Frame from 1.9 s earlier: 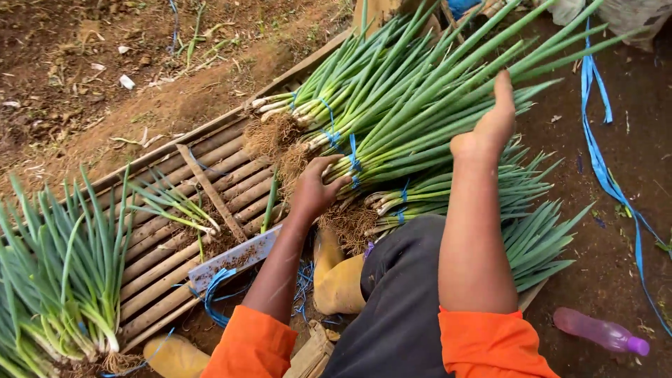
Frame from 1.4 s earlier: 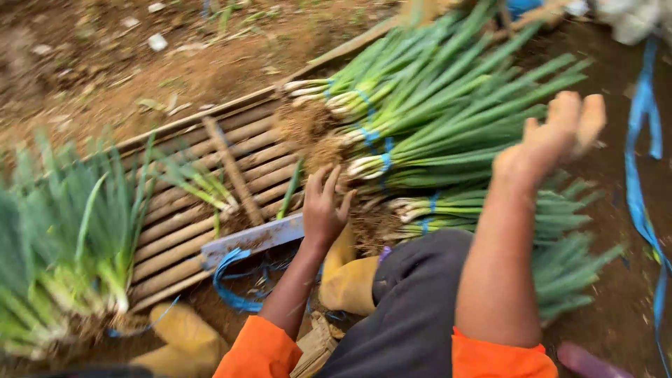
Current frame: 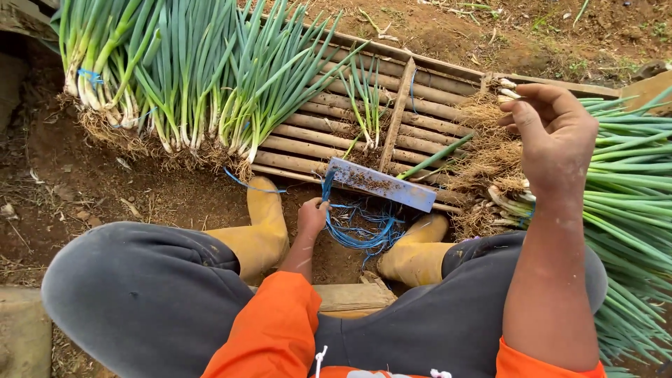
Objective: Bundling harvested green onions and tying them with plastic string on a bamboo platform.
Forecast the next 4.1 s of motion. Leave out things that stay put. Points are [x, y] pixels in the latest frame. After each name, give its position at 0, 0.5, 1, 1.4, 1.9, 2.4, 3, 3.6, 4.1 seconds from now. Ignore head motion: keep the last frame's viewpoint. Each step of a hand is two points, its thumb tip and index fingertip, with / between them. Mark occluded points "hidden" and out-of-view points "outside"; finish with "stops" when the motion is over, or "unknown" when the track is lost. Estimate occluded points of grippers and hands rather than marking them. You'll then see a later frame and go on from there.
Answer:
thin blue string scrap: [252, 186] [252, 186] [239, 178] [273, 186] [406, 132] [435, 122] [343, 138] [313, 122] [324, 117]
left hand: [326, 202]/[331, 209] [321, 223]/[318, 219] [241, 179]/[242, 172] [291, 198]/[302, 191] [387, 177]/[396, 180] [393, 211]/[392, 211] [345, 135]/[350, 134] [289, 134]/[289, 133] [324, 138]/[320, 135]
right hand: [516, 103]/[516, 91] [483, 138]/[481, 124] [499, 137]/[505, 121] [473, 141]/[470, 129] [388, 166]/[379, 161] [432, 132]/[414, 137] [385, 171]/[385, 187] [426, 149]/[419, 150] [371, 145]/[366, 142]

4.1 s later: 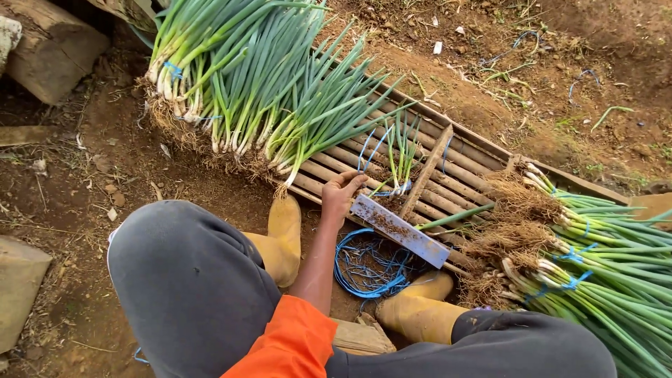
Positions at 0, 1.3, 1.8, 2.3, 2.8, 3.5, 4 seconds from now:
thin blue string scrap: [368, 158] [401, 159] [465, 100] [425, 99] stops
blue plastic tying strip: hidden hidden hidden [368, 235] [353, 237] [367, 230] [374, 232]
left hand: [367, 177]/[363, 173] [393, 180]/[395, 172] [358, 216]/[353, 213] [357, 236]/[356, 238] [339, 220]/[346, 233] [365, 237]/[364, 231] [373, 241]/[371, 237]
right hand: [433, 198]/[427, 194] [387, 187]/[384, 185] [456, 177]/[499, 159] [409, 243]/[406, 240] [357, 255]/[357, 238] [373, 242]/[373, 241] [381, 235]/[378, 232]

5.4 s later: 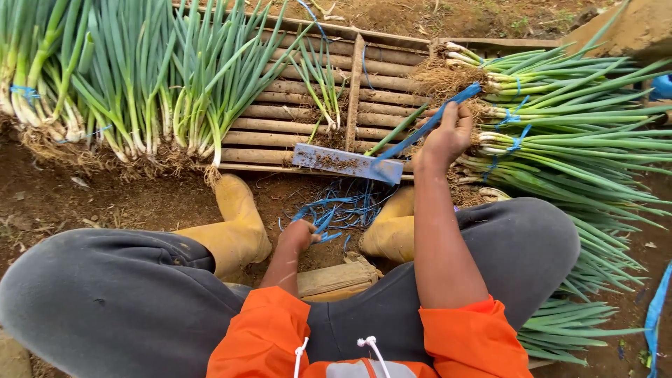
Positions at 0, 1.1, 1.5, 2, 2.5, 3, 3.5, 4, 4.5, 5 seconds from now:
blue plastic tying strip: [420, 131] [332, 140] [336, 109] [338, 142] [351, 139] [553, 93] [431, 121] [356, 141] [350, 129] [396, 126]
split blue plastic strip: hidden hidden hidden hidden [305, 132] [301, 224] [268, 222] stops
left hand: [321, 239]/[320, 236] [337, 132]/[330, 129] [341, 132]/[335, 126] [340, 133]/[337, 131] [239, 122]/[247, 124] [283, 219]/[284, 217] [424, 156]/[418, 117] [370, 133]/[375, 132] [359, 135]/[359, 132] [293, 176]/[300, 175]
right hand: [456, 105]/[453, 105] [338, 132]/[339, 118] [342, 130]/[343, 126] [341, 133]/[342, 129] [408, 120]/[419, 125] outside [450, 84]/[449, 80] [365, 129]/[357, 122] [352, 127]/[350, 122] [404, 94]/[405, 92]

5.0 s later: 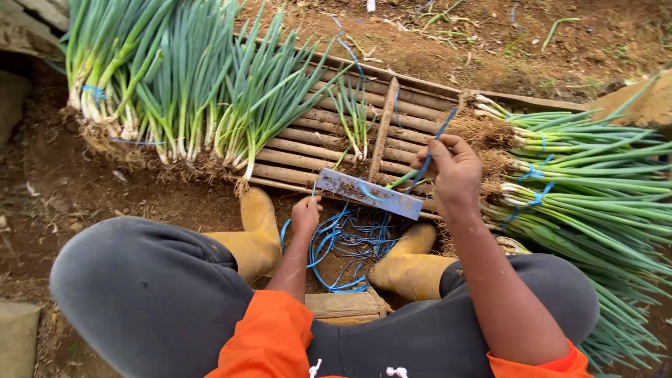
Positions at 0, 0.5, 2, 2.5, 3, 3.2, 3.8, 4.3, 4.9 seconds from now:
blue plastic tying strip: [422, 168] [465, 187] [414, 129] [413, 128] [343, 158] [342, 166] [374, 165] [374, 153] [371, 160]
bunch of green onions: [257, 105] [257, 105] [249, 93] [257, 99] [200, 98] [185, 102] outside [241, 55] [269, 128]
left hand: [313, 199]/[320, 199] [283, 178]/[267, 166] [258, 160]/[247, 138] [267, 164]/[260, 162] [225, 163]/[217, 161] [156, 111]/[146, 107] [190, 74]/[174, 63] [252, 118]/[238, 112] [262, 178]/[248, 168]
right hand: [433, 141]/[433, 139] [470, 140]/[474, 139] [407, 111]/[401, 111] [411, 100]/[401, 95] [319, 158]/[320, 153] [319, 165]/[316, 154] [353, 148]/[343, 134] [368, 146]/[356, 129] [365, 157]/[354, 141]

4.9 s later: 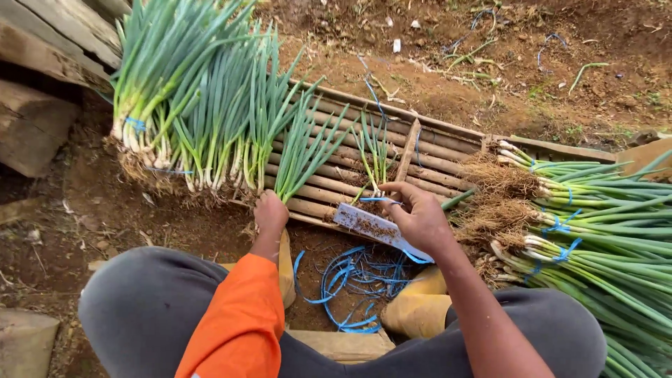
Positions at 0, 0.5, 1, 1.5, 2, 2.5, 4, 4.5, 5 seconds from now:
blue plastic tying strip: [394, 210] [379, 191] [404, 189] [410, 171] [414, 175] [410, 152] [375, 149] [389, 140] [409, 152]
bunch of green onions: [294, 163] [321, 133] [342, 134] [382, 110] [454, 111] [436, 81] [452, 102] [450, 102] [448, 109]
left hand: [283, 208]/[270, 197] [339, 178]/[336, 173] [396, 174]/[388, 171] [397, 187]/[387, 184] [410, 184]/[403, 173] [408, 151]/[392, 148] [389, 138]/[394, 132] [417, 146]/[386, 125] [419, 167]/[412, 140]
right hand: [388, 207]/[378, 190] [372, 197]/[369, 195] [409, 191]/[402, 202] [420, 182]/[417, 180] [408, 167]/[402, 168] [409, 142]/[397, 143] [387, 130]/[391, 133] [389, 133]/[390, 135] [400, 137]/[395, 147]

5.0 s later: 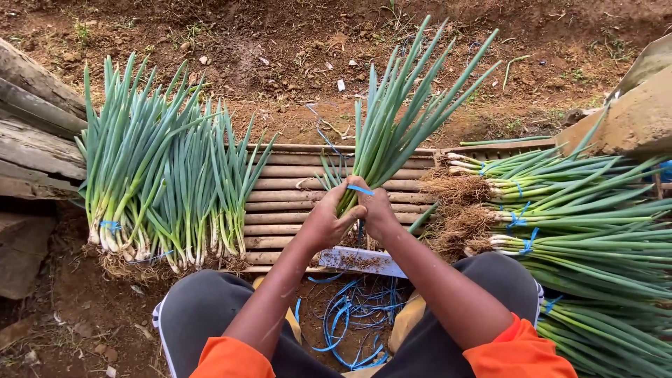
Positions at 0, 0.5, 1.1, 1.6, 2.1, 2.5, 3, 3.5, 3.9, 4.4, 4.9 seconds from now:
blue plastic tying strip: [359, 190] [351, 189] [349, 191] [364, 214] [364, 213] [368, 218] [336, 190] [341, 188] [348, 186] [335, 183] [341, 181]
bunch of green onions: [381, 147] [376, 146] [367, 146] [413, 171] [419, 165] [422, 164] [348, 132] [346, 135] [330, 142] [323, 131] [354, 131]
left hand: [367, 205]/[358, 180] [356, 205]/[344, 181] [350, 206]/[339, 181] [351, 223]/[355, 197] [342, 214]/[352, 196] [356, 222]/[362, 197] [348, 206]/[341, 189] [337, 195]/[340, 186] [330, 189]/[331, 184] [323, 186]/[313, 172] [335, 181]/[335, 174]
right hand: [349, 178]/[349, 187] [340, 171]/[345, 184] [363, 201]/[353, 198] [356, 195]/[355, 193] [357, 194]/[358, 188] [359, 186]/[358, 183] [399, 170]/[394, 175] [367, 170]/[360, 172] [351, 189]/[348, 188] [338, 187]/[334, 188] [340, 180]/[338, 180]

